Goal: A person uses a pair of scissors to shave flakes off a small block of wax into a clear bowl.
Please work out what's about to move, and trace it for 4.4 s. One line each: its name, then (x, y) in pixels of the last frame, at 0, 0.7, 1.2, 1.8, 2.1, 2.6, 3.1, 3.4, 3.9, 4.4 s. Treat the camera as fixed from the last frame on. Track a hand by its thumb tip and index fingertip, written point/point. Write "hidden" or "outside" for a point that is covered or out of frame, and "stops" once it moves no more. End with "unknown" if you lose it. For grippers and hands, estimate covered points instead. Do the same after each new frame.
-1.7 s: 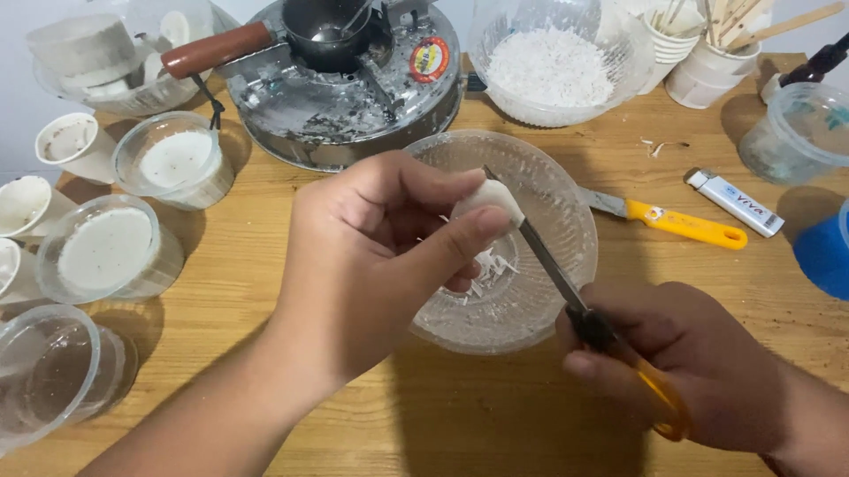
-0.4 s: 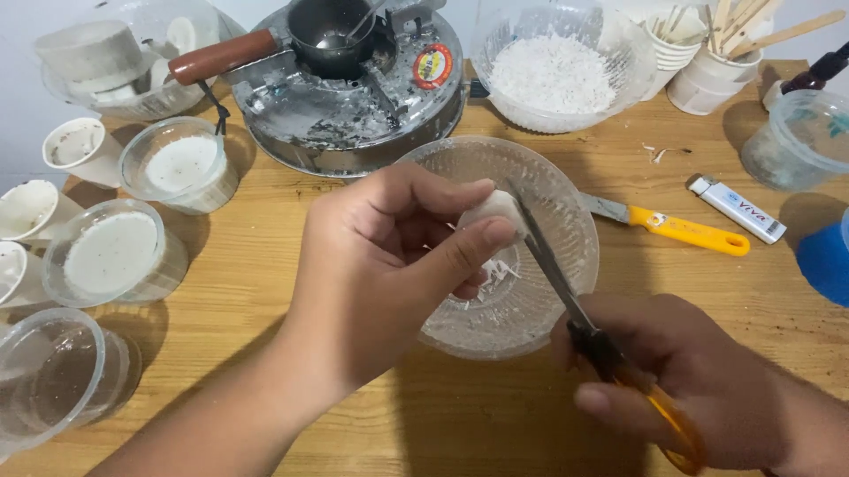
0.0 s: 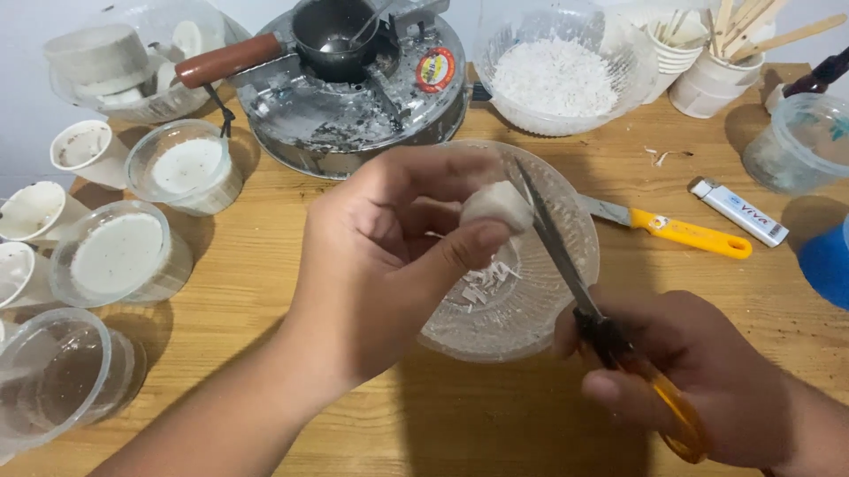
left hand: (502, 231)/(484, 171) (513, 254)/(492, 189) (504, 228)/(482, 220) (510, 245)/(488, 196) (516, 252)/(496, 204) (514, 252)/(495, 203) (511, 250)/(496, 197) (515, 251)/(496, 199) (512, 247)/(493, 196) (514, 254)/(499, 201)
right hand: (587, 387)/(568, 359) (578, 380)/(563, 355) (585, 382)/(569, 361) (566, 367)/(603, 375) (590, 396)/(590, 385) (584, 395)/(579, 384) (574, 381)/(599, 384) (593, 402)/(593, 394) (587, 397)/(588, 390) (586, 397)/(595, 388)

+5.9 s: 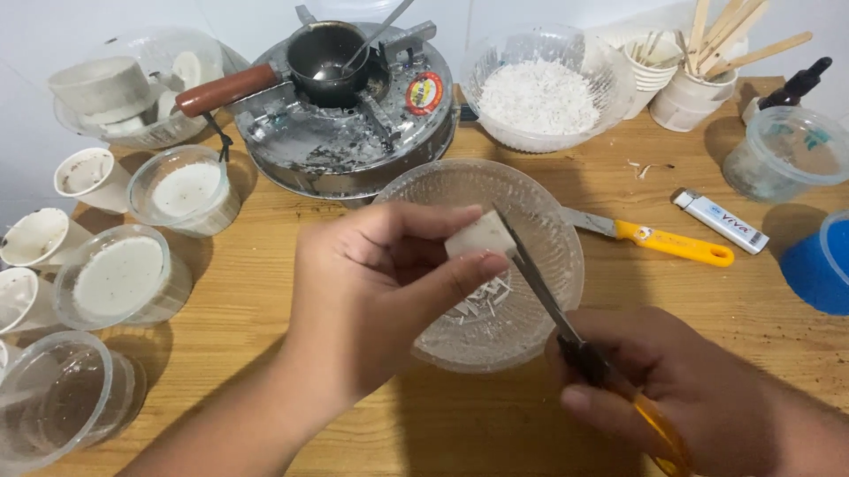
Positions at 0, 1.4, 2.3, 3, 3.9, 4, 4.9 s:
right hand: (561, 395)/(596, 400) (571, 410)/(577, 400) (555, 386)/(596, 391) (556, 389)/(591, 394) (559, 393)/(586, 395) (555, 384)/(597, 393) (558, 382)/(598, 389)

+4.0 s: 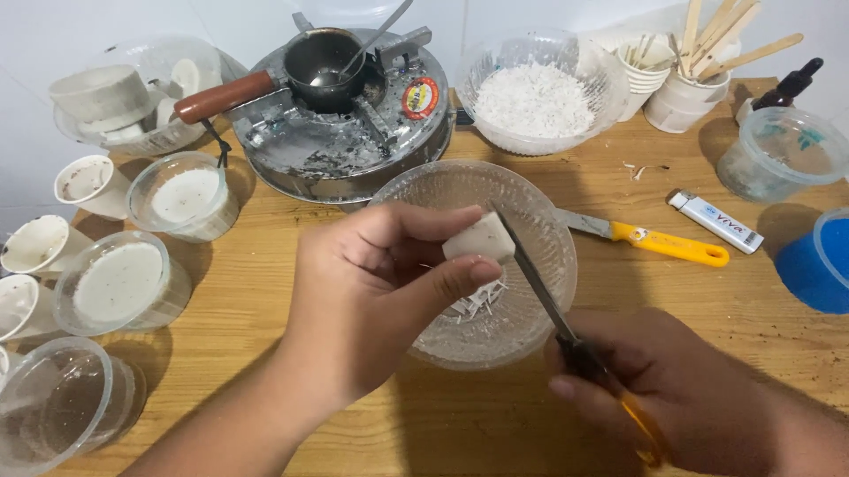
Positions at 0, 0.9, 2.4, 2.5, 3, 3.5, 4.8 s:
small white wax block: (480, 238) (487, 243) (482, 237) (486, 242) (485, 242) (466, 227) (482, 236)
left hand: (493, 276)/(479, 223) (493, 280)/(480, 226) (491, 276)/(478, 218) (495, 276)/(481, 226) (496, 278)/(483, 223) (475, 262)/(465, 208) (485, 265)/(482, 214)
right hand: (552, 385)/(594, 393) (555, 382)/(595, 389) (551, 383)/(587, 395) (559, 400)/(592, 401) (554, 392)/(553, 395) (546, 399)/(581, 412) (533, 389)/(576, 401)

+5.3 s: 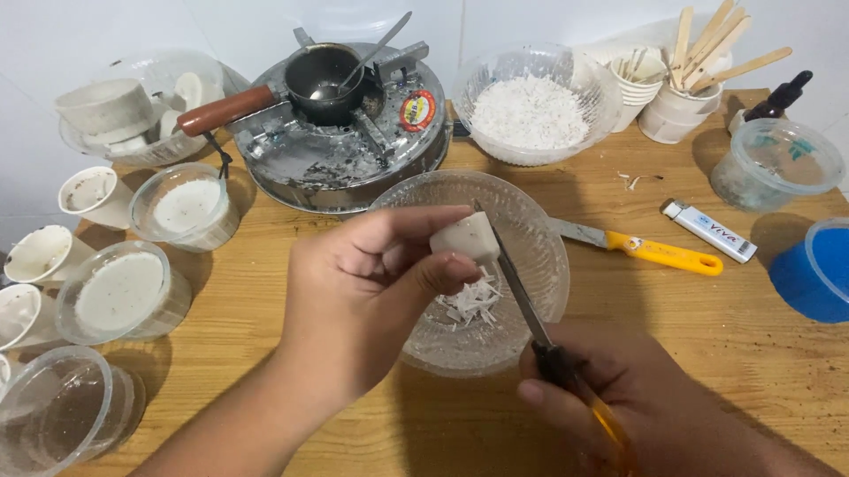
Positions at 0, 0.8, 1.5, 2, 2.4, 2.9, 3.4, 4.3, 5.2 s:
small white wax block: (467, 238) (480, 257) (476, 249) (480, 253) (482, 252) (443, 214) (451, 213) (460, 251) (447, 252)
orange-handled scissors: (547, 348) (549, 352) (546, 351) (548, 354) (550, 352) (550, 330) (551, 326) (537, 358) (527, 355)
left hand: (467, 263)/(464, 217) (480, 281)/(477, 235) (477, 277)/(469, 227) (481, 281)/(475, 233) (478, 274)/(477, 230) (409, 203)/(434, 173) (432, 217)/(458, 192) (459, 272)/(457, 244) (445, 258)/(423, 269)
right hand: (519, 390)/(555, 403) (522, 398)/(545, 402) (520, 391)/(561, 405) (531, 411)/(555, 417) (528, 403)/(552, 413) (521, 376)/(536, 383) (518, 373)/(510, 353) (511, 399)/(537, 407) (502, 392)/(536, 404)

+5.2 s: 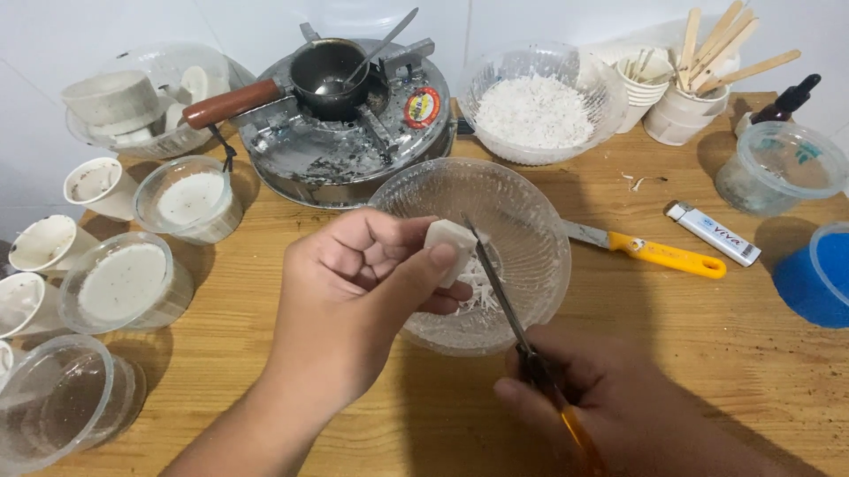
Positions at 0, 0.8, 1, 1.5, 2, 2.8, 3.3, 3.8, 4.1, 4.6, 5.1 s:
small white wax block: (450, 248) (462, 254) (453, 248) (455, 249) (452, 246) (461, 252) (451, 246) (456, 248) (461, 250) (455, 247) (429, 226)
left hand: (447, 253)/(426, 264) (459, 265)/(448, 239) (449, 255)/(438, 234) (450, 258)/(439, 238) (449, 256)/(435, 234) (459, 262)/(448, 239) (447, 255)/(436, 235) (453, 260)/(442, 236) (461, 261)/(450, 240) (454, 257)/(442, 234) (403, 228)/(423, 195)
right hand: (502, 390)/(536, 403) (504, 413)/(533, 415) (504, 390)/(539, 403) (502, 391)/(538, 404) (503, 389)/(539, 402) (505, 397)/(544, 408) (501, 395)/(535, 408) (500, 392)/(547, 404) (503, 411)/(531, 416) (504, 391)/(537, 403) (503, 398)/(542, 401)

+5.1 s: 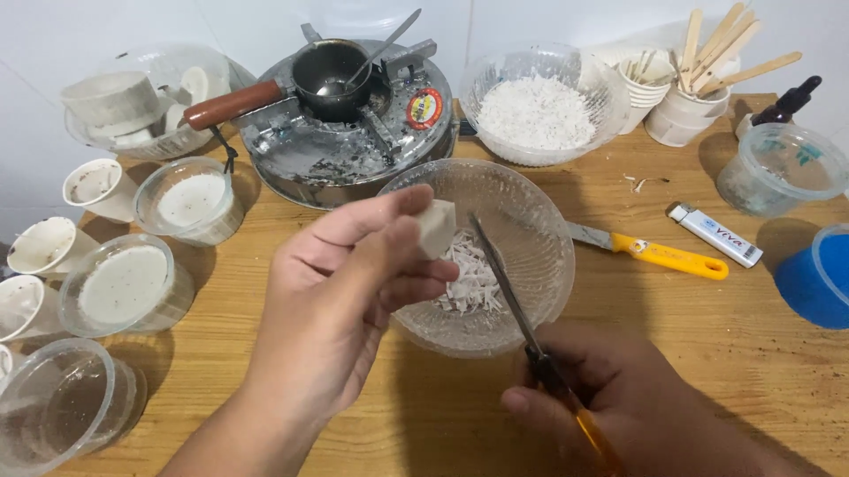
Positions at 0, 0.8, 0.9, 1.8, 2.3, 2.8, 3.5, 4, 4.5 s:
small white wax block: (435, 228) (454, 247) stops
left hand: (410, 230)/(428, 197) (460, 269)/(455, 209) (461, 273)/(456, 212) (459, 267)/(456, 212) (458, 262)/(452, 209) stops
right hand: (508, 400)/(548, 403) (504, 407)/(534, 402) (507, 414)/(531, 399) (506, 388)/(537, 394) (505, 388)/(540, 397) (503, 392)/(543, 398) (503, 391)/(523, 399) (502, 391)/(516, 390) (504, 390)/(498, 379)

